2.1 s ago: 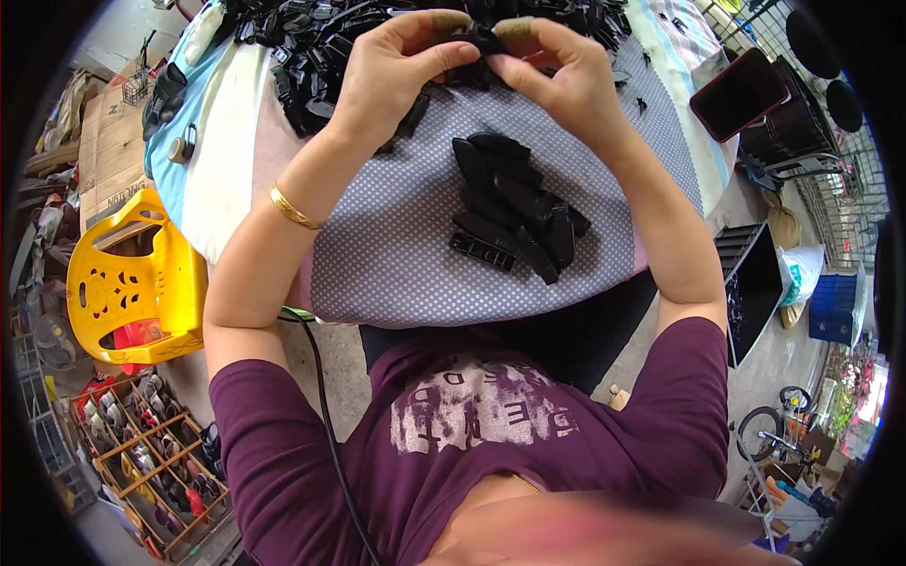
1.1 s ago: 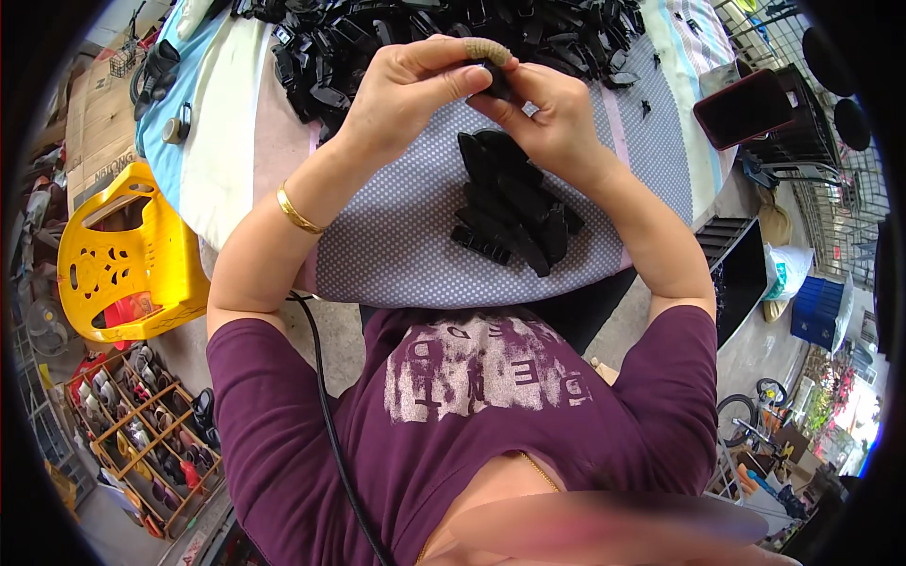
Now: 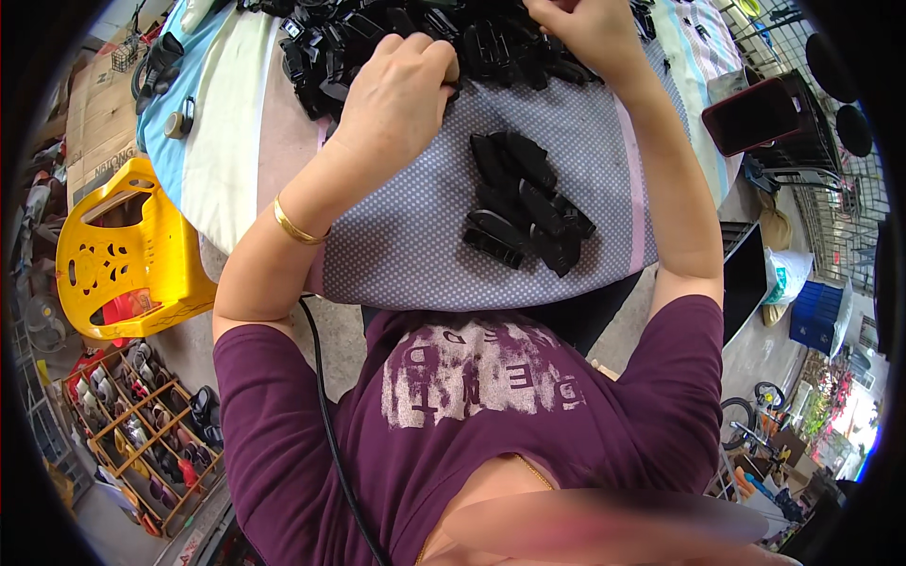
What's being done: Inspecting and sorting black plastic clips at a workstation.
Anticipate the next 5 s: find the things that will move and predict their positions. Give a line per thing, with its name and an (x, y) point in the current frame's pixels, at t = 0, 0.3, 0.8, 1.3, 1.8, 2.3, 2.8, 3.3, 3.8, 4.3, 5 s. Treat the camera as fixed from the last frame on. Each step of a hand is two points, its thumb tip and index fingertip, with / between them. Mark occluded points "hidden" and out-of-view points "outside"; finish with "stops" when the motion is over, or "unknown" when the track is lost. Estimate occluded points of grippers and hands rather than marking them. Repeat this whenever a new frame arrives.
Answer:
black plastic clip: (450, 85) (478, 33) (479, 41) (488, 59) (545, 143) (542, 159) (542, 159) (542, 159) (542, 159) (542, 159) hidden
black plastic clip: hidden hidden hidden hidden hidden (468, 94) (462, 41) (476, 37) (477, 52) (491, 88) (518, 141)
left hand: (446, 83)/(439, 66) (463, 47)/(461, 17) (470, 53)/(471, 25) (472, 52)/(486, 25) (526, 209)/(562, 169) (459, 103)/(457, 80) (478, 59)/(482, 36) (464, 52)/(464, 24) (468, 45)/(474, 18) (494, 88)/(506, 44) (475, 57)/(484, 41)
right hand: (527, 2)/outside (501, 46)/(495, 19) (487, 66)/(492, 35) (477, 90)/(477, 53) (512, 50)/(518, 30) (493, 50)/(496, 35) (530, 11)/outside (491, 62)/(487, 25) (473, 86)/(478, 55) (523, 74)/(519, 61) (502, 65)/(486, 36)

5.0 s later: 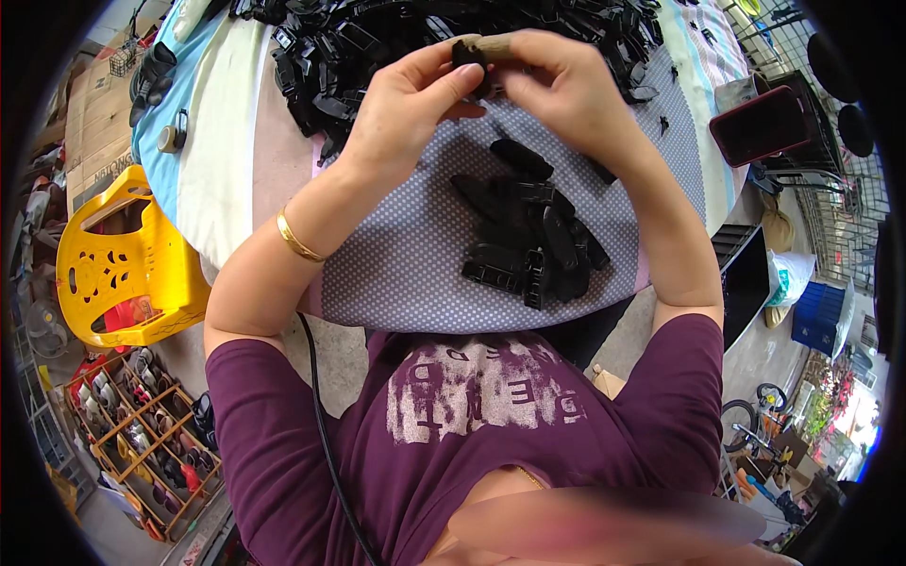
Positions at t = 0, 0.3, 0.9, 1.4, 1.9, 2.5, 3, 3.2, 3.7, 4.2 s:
black plastic clip: (471, 65) (480, 69) (475, 51) (482, 45) (480, 60) (482, 82) (523, 205) (498, 172) stops
black plastic clip: hidden hidden hidden hidden hidden hidden hidden hidden (482, 87) (504, 63)
left hand: (475, 67)/(485, 49) (484, 76)/(490, 55) (461, 69)/(456, 10) (459, 59)/(460, 16) (465, 56)/(472, 14) (485, 95)/(498, 19) (534, 210)/(572, 171) (458, 108)/(491, 86) (454, 104)/(469, 71) (481, 80)/(489, 22)
right hand: (503, 75)/(486, 44) (492, 53)/(499, 22) (495, 80)/(490, 40) (497, 85)/(496, 45) (477, 89)/(480, 59) (535, 33)/(530, 1) (561, 1)/outside (552, 9)/outside (498, 94)/(511, 78) (516, 65)/(503, 47)

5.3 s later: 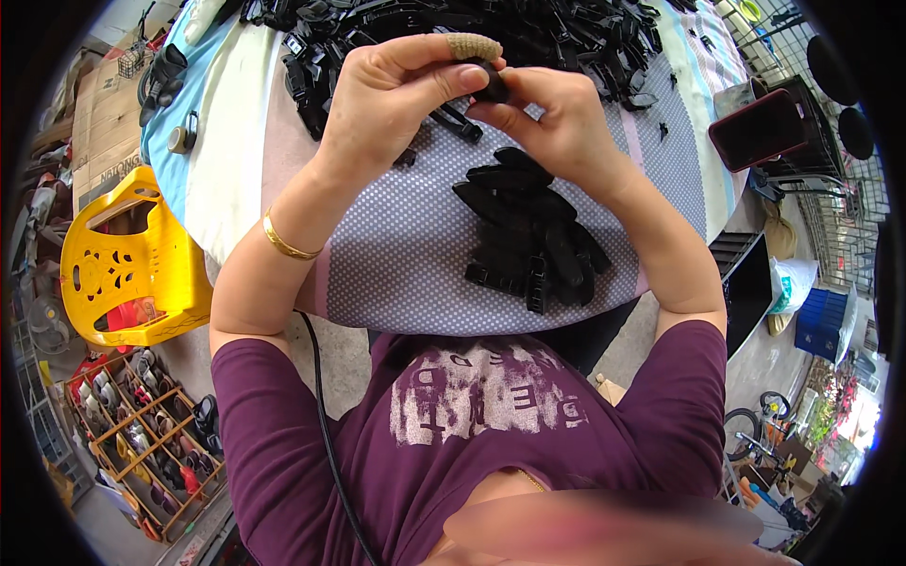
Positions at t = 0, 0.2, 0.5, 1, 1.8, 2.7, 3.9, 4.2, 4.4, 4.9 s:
black plastic clip: (487, 81) (494, 101) (535, 201) (519, 217) (519, 217) (519, 217) hidden hidden hidden hidden
black plastic clip: hidden hidden (492, 79) (492, 71) (524, 122) (524, 122) hidden hidden hidden hidden
black plastic clip: hidden hidden hidden hidden (464, 87) (486, 62) (532, 245) stops
black plastic clip: hidden hidden hidden hidden hidden hidden (582, 39) (567, 41) (535, 50) (499, 55)
left hand: (477, 78)/(490, 45) (505, 127)/(512, 46) (536, 217)/(559, 177) (487, 83)/(490, 57) (440, 90)/(471, 64) (477, 74)/(481, 42) (523, 110)/(543, 89) (531, 90)/(549, 73) (513, 52)/(514, 37) (485, 70)/(496, 46)
right hand: (480, 116)/(483, 90) (468, 129)/(465, 88) (503, 101)/(501, 70) (497, 98)/(497, 73) (553, 29)/(551, 35) (507, 66)/(496, 55) (567, 54)/(557, 27) (575, 40)/(569, 29) (553, 64)/(538, 39) (521, 59)/(503, 45)

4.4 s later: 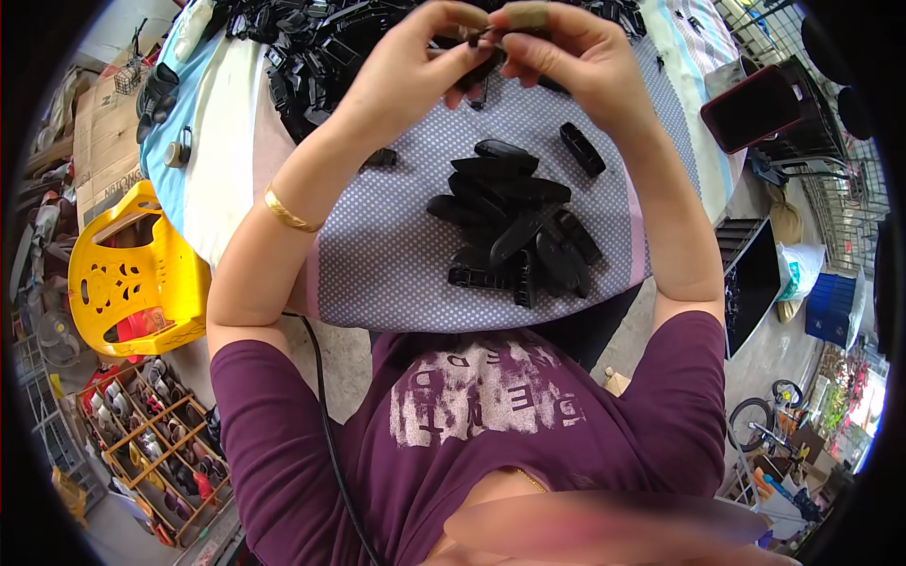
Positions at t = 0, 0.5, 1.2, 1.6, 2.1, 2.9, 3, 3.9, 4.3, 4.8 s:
black plastic clip: (484, 40) (451, 50) (448, 58) (446, 64) (503, 175) (503, 175) (503, 175) (503, 175) (503, 175) hidden
black plastic clip: hidden hidden hidden hidden (493, 72) (441, 65) (448, 49) (452, 58) (458, 71) (509, 173)
left hand: (477, 45)/(478, 30) (447, 66)/(459, 41) (435, 52)/(450, 24) (444, 64)/(456, 36) (446, 96)/(468, 73) (424, 36)/(443, 46) (428, 41)/(449, 37) (427, 47)/(449, 17) (439, 58)/(464, 36) (515, 192)/(547, 146)
right hand: (512, 52)/(494, 28) (483, 51)/(467, 39) (451, 90)/(452, 77) (466, 92)/(461, 49) (494, 90)/(492, 49) (468, 65)/(455, 55) (475, 55)/(460, 49) (456, 86)/(462, 73) (451, 100)/(464, 85) (525, 23)/(529, 2)

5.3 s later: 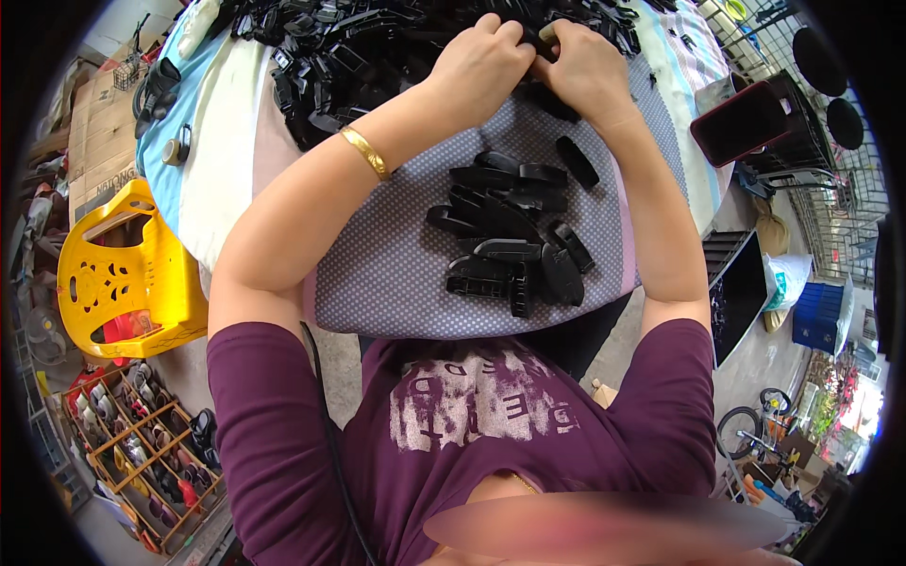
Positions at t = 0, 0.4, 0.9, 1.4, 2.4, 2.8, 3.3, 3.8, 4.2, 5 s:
black plastic clip: (538, 45) (488, 51) (478, 41) (481, 49) (529, 232) stops
black plastic clip: hidden hidden hidden hidden hidden (483, 81) (451, 57) (481, 61) (487, 53) (481, 47)
left hand: (500, 82)/(520, 57) (484, 77)/(475, 47) (471, 58)/(471, 33) (464, 45)/(478, 23) (523, 181)/(529, 145) (488, 95)/(490, 67) (481, 66)/(475, 48) (485, 79)/(490, 50) (477, 65)/(476, 31) (480, 56)/(482, 25)
right hand: (535, 56)/(550, 37) (505, 63)/(506, 50) (497, 71)/(498, 31) (482, 78)/(485, 46) (549, 69)/(544, 36) (520, 58)/(519, 31) (526, 49)/(529, 32) (530, 53)/(518, 28) (509, 54)/(488, 56) (499, 63)/(492, 50)

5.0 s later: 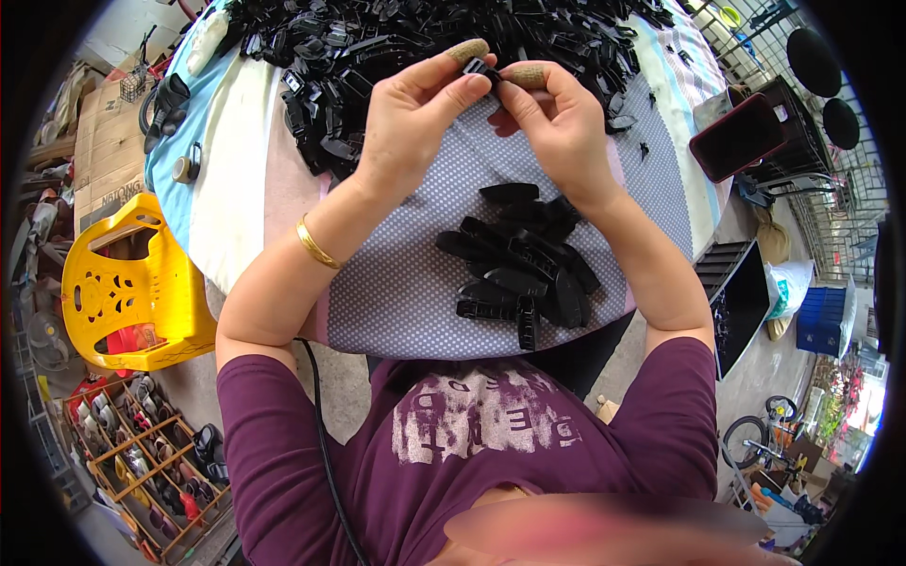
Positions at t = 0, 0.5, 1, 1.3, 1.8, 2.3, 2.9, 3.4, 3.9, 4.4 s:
black plastic clip: (484, 75) (498, 96) (507, 170) (476, 178) stops
black plastic clip: hidden hidden hidden hidden hidden (495, 85) (487, 86) (490, 98) (528, 197) (528, 197)
left hand: (484, 85)/(485, 52) (479, 91)/(495, 66) (519, 185)/(525, 159) (492, 156)/(506, 137) (477, 136)/(496, 123) (483, 93)/(473, 69) (474, 81)/(476, 50) (482, 91)/(499, 66) (507, 120)/(518, 101) (486, 126)/(498, 106)
right hand: (502, 90)/(495, 77) (483, 121)/(484, 93) (560, 125)/(578, 107) (514, 95)/(526, 88) (540, 58)/(545, 38) (517, 83)/(495, 67) (498, 93)/(499, 74) (479, 130)/(485, 102) (567, 51)/(569, 29) (553, 103)/(547, 70)

